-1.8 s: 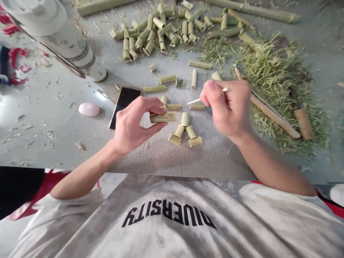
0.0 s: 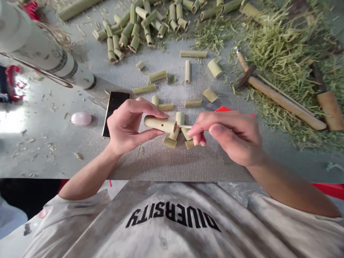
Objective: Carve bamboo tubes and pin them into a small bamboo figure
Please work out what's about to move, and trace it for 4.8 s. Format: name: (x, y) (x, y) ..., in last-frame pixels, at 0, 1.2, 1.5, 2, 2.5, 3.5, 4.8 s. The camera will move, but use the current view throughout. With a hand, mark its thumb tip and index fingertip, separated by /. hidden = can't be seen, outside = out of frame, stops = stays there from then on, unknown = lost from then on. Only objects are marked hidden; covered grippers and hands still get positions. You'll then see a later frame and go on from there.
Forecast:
thin pale bamboo stick: (191, 127) (186, 120) stops
left hand: (164, 139)/(155, 114) (157, 136)/(145, 112) (161, 132)/(152, 110) (161, 135)/(151, 111) (164, 130)/(156, 111) (165, 133)/(156, 112) (167, 134)/(164, 118)
right hand: (209, 133)/(189, 136) (189, 119)/(182, 120) (190, 119)/(182, 120) (191, 118)/(183, 119) (192, 117)/(183, 119) (192, 117)/(184, 119) (187, 120)/(185, 124)

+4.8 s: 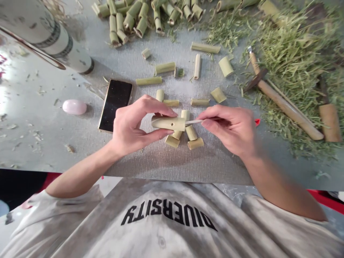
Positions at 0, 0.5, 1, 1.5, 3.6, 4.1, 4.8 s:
bamboo tube with drilled hole: (169, 123) (168, 127) (167, 129) (167, 129) (162, 106) (163, 105) (151, 109)
thin pale bamboo stick: (200, 120) (197, 124) (195, 125) (196, 124) (268, 71) stops
wooden-handled carving gouge: (255, 65) (255, 65) (255, 65) (255, 65) (255, 65) (266, 48) (295, 1)
left hand: (176, 134)/(175, 116) (181, 139)/(187, 120) (180, 139)/(187, 121) (180, 139)/(188, 121) (166, 112)/(167, 104) (167, 111)/(167, 104) (168, 112)/(157, 104)

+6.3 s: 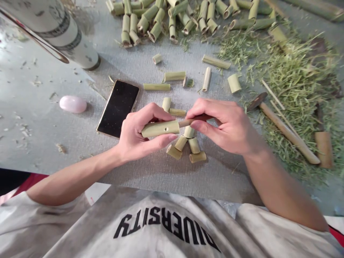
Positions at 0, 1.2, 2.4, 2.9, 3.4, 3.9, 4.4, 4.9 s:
bamboo tube with drilled hole: (161, 129) (160, 130) (160, 130) (167, 125) (171, 131) (167, 127) stops
wooden-handled carving gouge: (195, 120) (193, 121) (194, 123) hidden (243, 119) (203, 127) (202, 121) (201, 122)
left hand: (178, 139)/(170, 125) (177, 138)/(171, 130) (173, 136)/(170, 132) (172, 141)/(172, 124) (174, 138)/(176, 129) (176, 139)/(181, 122) (179, 137)/(178, 123) (179, 139)/(181, 124)
right hand: (187, 123)/(188, 126) (187, 127)/(186, 124) (193, 126)/(190, 125) (287, 92)/(279, 99) unknown

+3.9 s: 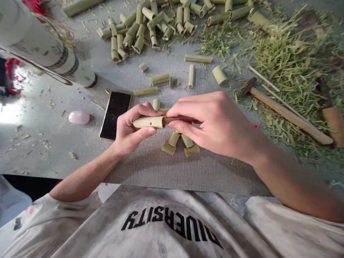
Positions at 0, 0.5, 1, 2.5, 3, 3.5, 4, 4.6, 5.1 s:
bamboo tube with drilled hole: (148, 123) (146, 122) (145, 123) (149, 114) (151, 119) (153, 127) (153, 129) (156, 133) (139, 123)
thin pale bamboo stick: (264, 79) (264, 79) (264, 79) (272, 55) hidden (196, 118) (194, 128) (188, 120) (152, 87)
wooden-handled carving gouge: (180, 118) (178, 113) (178, 114) (231, 63) stops
left hand: (158, 132)/(161, 117) (159, 130)/(158, 118) (158, 132)/(160, 119) (161, 120)/(155, 111) (165, 126)/(157, 116) (168, 131)/(159, 124) (169, 133)/(160, 126) (171, 137)/(162, 132) (132, 108)/(146, 132)
right hand: (170, 121)/(169, 128) (167, 119)/(168, 121) (170, 120)/(170, 121) (256, 64)/(264, 59) (225, 76)/(195, 112) (167, 122)/(170, 135) (165, 129)/(173, 141) (163, 125)/(175, 140) (225, 85)/(224, 80)

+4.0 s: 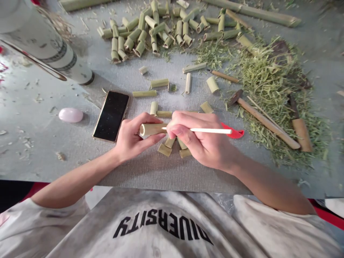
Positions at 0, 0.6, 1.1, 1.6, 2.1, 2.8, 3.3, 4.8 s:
bamboo tube with drilled hole: (153, 130) (155, 134) (141, 123) (139, 112) (144, 111) (146, 112) (148, 114) (149, 121)
thin pale bamboo stick: (197, 130) (190, 122) (157, 91) (151, 86) (146, 83) (150, 86) (154, 89) (166, 108)
wooden-handled carving gouge: (224, 76) (224, 76) (224, 76) (225, 73) (194, 99) (178, 118) (168, 122) (181, 127)
left hand: (168, 134)/(159, 128) (170, 138)/(161, 133) (137, 108)/(146, 133) (124, 93)/(156, 123) (136, 96)/(156, 120) (141, 98)/(154, 122) (144, 102)/(144, 124) (144, 101)/(153, 131)
right hand: (170, 129)/(174, 142) (167, 126)/(174, 141) (218, 93)/(217, 89) (228, 83)/(231, 77) (192, 102)/(198, 107) (172, 111)/(185, 129) (168, 120)/(178, 139) (186, 120)/(189, 138)

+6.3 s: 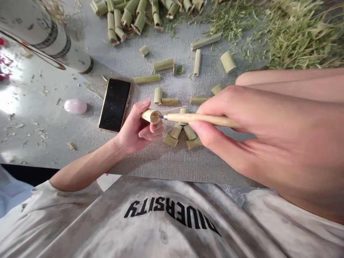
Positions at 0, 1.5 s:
left hand: (152, 90)/(148, 128) (150, 99)/(141, 130)

